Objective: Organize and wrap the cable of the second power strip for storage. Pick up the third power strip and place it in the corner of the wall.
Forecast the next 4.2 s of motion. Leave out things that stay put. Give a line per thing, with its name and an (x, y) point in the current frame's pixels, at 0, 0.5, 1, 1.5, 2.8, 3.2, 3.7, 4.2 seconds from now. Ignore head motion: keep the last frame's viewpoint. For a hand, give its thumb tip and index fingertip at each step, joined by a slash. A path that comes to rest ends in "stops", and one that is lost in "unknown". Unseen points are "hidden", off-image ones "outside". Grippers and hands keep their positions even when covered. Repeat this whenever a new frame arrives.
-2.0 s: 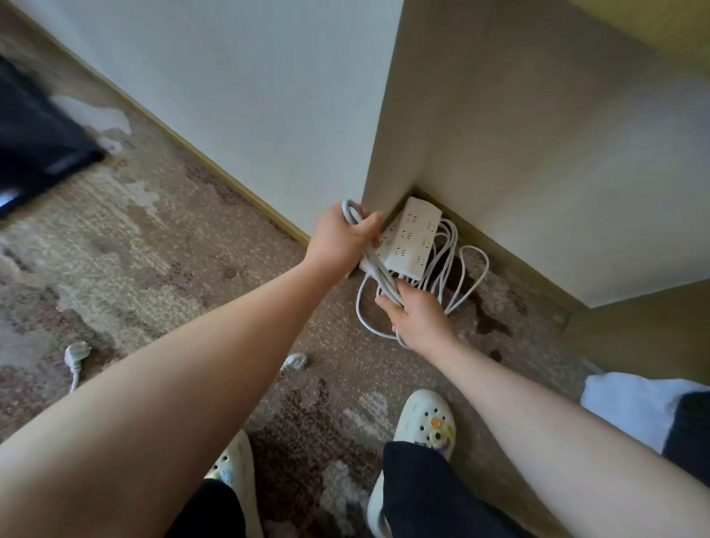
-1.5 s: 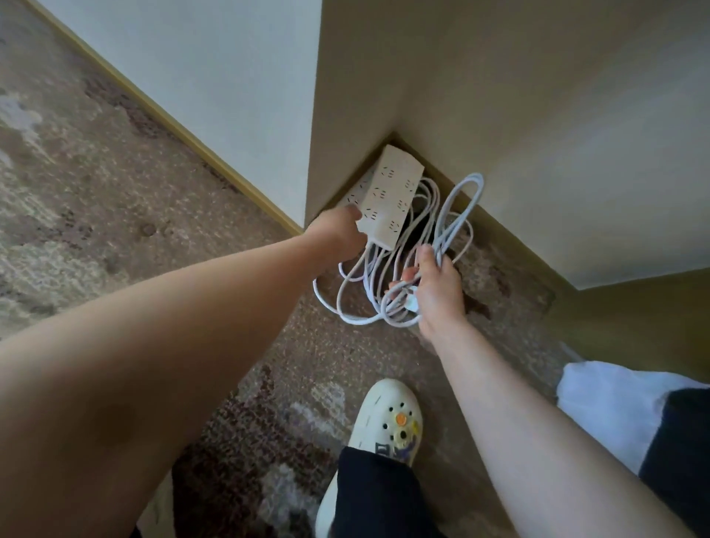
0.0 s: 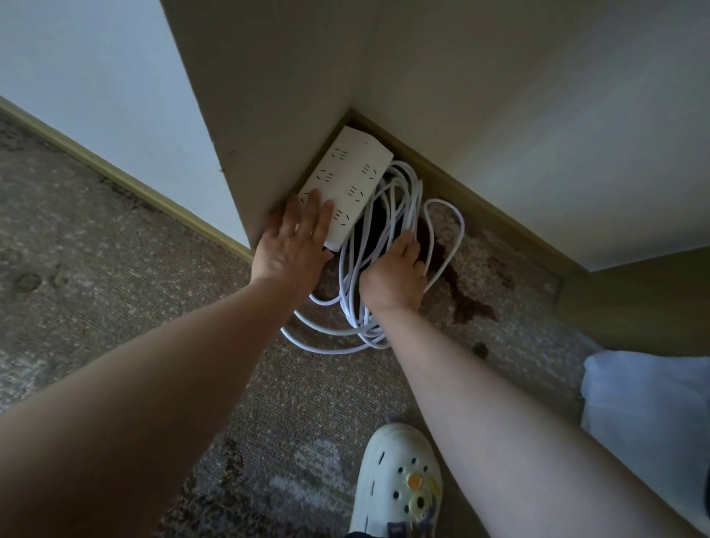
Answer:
white cable of the wide power strip: (388, 250) (385, 256) (388, 249) (385, 226) stops
left hand: (335, 247)/(325, 192) (316, 253)/(315, 201) (298, 271)/(303, 222) outside outside unknown
right hand: (378, 261)/(414, 230) (368, 240)/(392, 215) (356, 251)/(376, 228) outside outside unknown

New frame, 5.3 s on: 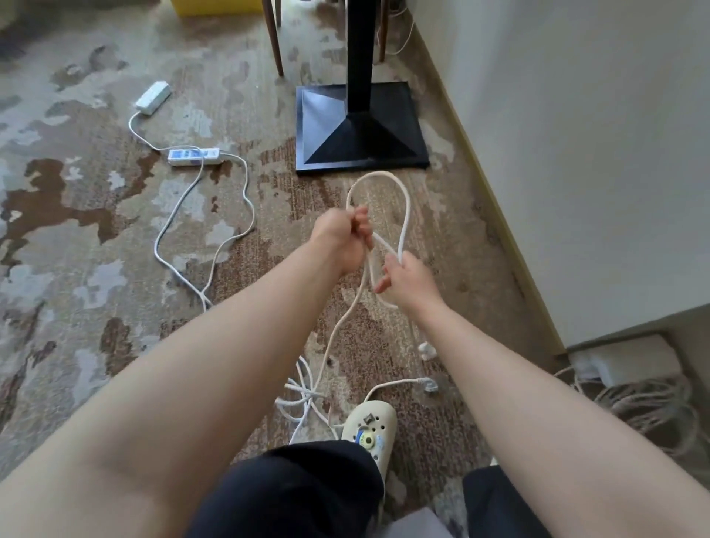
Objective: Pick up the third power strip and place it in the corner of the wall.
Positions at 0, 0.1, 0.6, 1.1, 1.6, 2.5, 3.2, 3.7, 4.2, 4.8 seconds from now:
white cable of the slim power strip: (377, 244) (383, 235) (456, 217) (573, 158) (412, 291) (305, 335) (357, 264) (475, 190) (431, 224) (454, 237)
left hand: (352, 215)/(367, 212) (367, 195)/(381, 180) (372, 266)/(385, 258) (403, 332)/(394, 341) (353, 293)/(355, 289) (277, 323)/(271, 326) (349, 265)/(346, 252) (396, 317)/(399, 323) (364, 219)/(355, 236) (437, 201)/(449, 214)
right hand: (388, 253)/(381, 269) (385, 248)/(374, 262) (459, 211)/(447, 230) (592, 107)/(580, 141) (437, 268)/(441, 284) (323, 325)/(330, 335) (377, 275)/(378, 288) (493, 165)/(487, 184) (445, 220)/(445, 235) (391, 281)/(394, 270)

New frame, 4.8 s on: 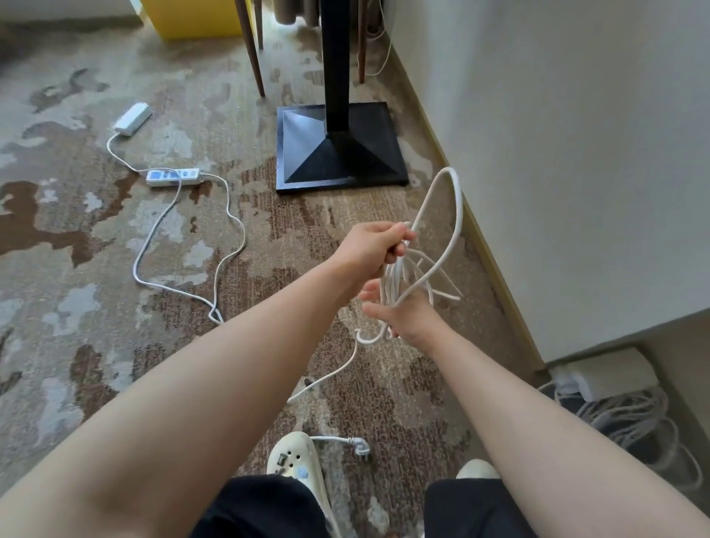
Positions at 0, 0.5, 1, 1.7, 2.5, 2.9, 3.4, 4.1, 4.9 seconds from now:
slim white power strip with blue sockets: (132, 119) (132, 119) (132, 119) (132, 119) (230, 169) (254, 176) (254, 176) (304, 227) (324, 303)
white cable of the slim power strip: (413, 266) (414, 299) (353, 331) (377, 299) (471, 316) (453, 315) (459, 307) (500, 295) (443, 298)
left hand: (401, 227)/(413, 240) (329, 339)/(333, 335) (263, 406)/(270, 400) (384, 287)/(377, 299) (523, 234)/(547, 247) (483, 250)/(503, 253) (388, 311)/(403, 294) (453, 275)/(452, 306) (352, 301)/(349, 314)
right hand: (361, 306)/(363, 294) (409, 298)/(411, 314) (352, 331)/(362, 340) (380, 308)/(377, 304) (453, 321)/(457, 321) (430, 313)/(436, 311) (457, 297)/(455, 301) (496, 283)/(501, 302) (460, 287)/(466, 292)

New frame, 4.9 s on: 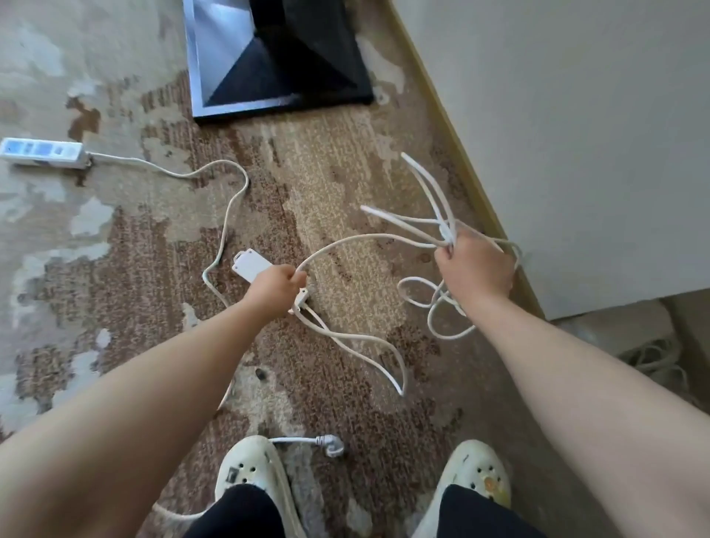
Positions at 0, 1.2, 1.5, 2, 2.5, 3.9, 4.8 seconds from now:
slim white power strip with blue sockets: (264, 275) (275, 334) (388, 328) outside hidden outside (663, 360)
white cable of the slim power strip: (427, 261) (420, 263) (420, 263) (460, 269) (590, 327) (458, 282) (453, 278)
left hand: (303, 270)/(300, 288) (307, 293)/(306, 315) (377, 251)/(396, 287) (490, 293)/(523, 220) outside/(662, 250) (526, 367)/(509, 372) (532, 367)/(533, 383)
right hand: (449, 240)/(457, 246) (451, 253)/(439, 260) (437, 266)/(423, 309) (633, 385)/(606, 337) unknown

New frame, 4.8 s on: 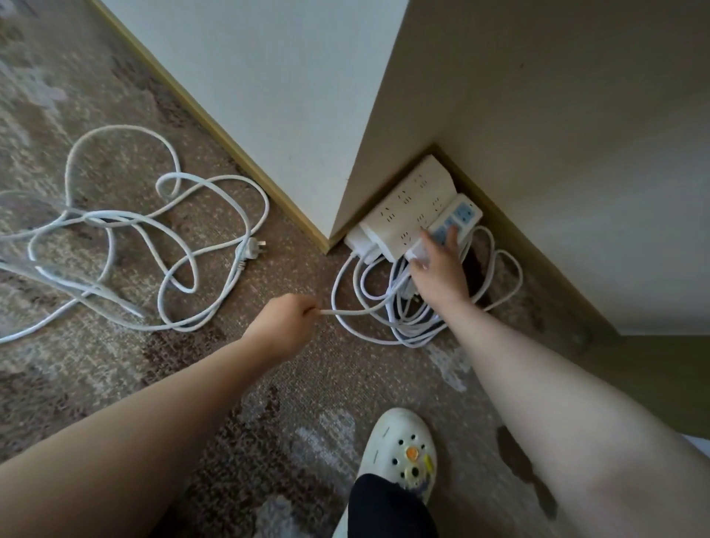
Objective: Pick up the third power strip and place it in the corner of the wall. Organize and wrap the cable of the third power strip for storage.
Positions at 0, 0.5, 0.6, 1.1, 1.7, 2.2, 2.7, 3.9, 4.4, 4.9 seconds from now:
slim white power strip with blue sockets: (445, 231) (444, 223) (444, 224) (479, 235) stops
white cable of the slim power strip: (161, 244) (159, 244) (161, 243) (121, 248) (132, 254) (68, 222) (107, 212) (244, 248) (269, 265) (285, 285)
left hand: (310, 308)/(312, 328) (311, 292)/(317, 304) (304, 304)/(309, 322) (294, 302)/(300, 324) (109, 310)/(118, 343) outside/(66, 243) (81, 283)/(135, 329) (216, 340)/(239, 370) (268, 373)/(251, 390) outside/(14, 383)
right hand: (411, 258)/(416, 226) (383, 244)/(416, 209) (388, 239)/(416, 208) (404, 239)/(403, 206) (388, 224)/(381, 232) (284, 156)/(273, 197) (398, 66)/(366, 116) (410, 187)/(393, 208) (369, 154)/(336, 174) (509, 140)/(476, 157)

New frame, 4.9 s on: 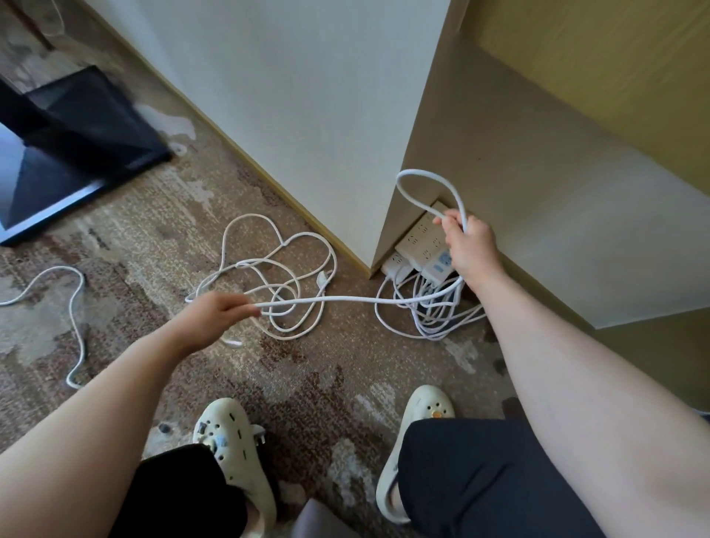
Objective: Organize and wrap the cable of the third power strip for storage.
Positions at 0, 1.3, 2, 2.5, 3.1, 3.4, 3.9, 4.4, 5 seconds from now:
white cable of the slim power strip: (355, 283) (321, 254) (334, 262) (350, 264) (349, 247) (351, 250) (361, 252) (360, 249) (367, 265)
left hand: (257, 309)/(261, 318) (293, 248)/(290, 262) (251, 273)/(252, 291) (329, 286)/(330, 304) (339, 283)/(348, 290) (369, 282)/(360, 296) (359, 276)/(364, 287) (370, 286)/(372, 285) (314, 322)/(316, 335)
right hand: (446, 215)/(433, 223) (364, 245)/(371, 266) (424, 228)/(423, 257) (416, 229)/(402, 242) (390, 238)/(386, 255) (369, 245)/(374, 266) (373, 247)/(377, 269) (364, 247)/(370, 268) (392, 241)/(391, 264)

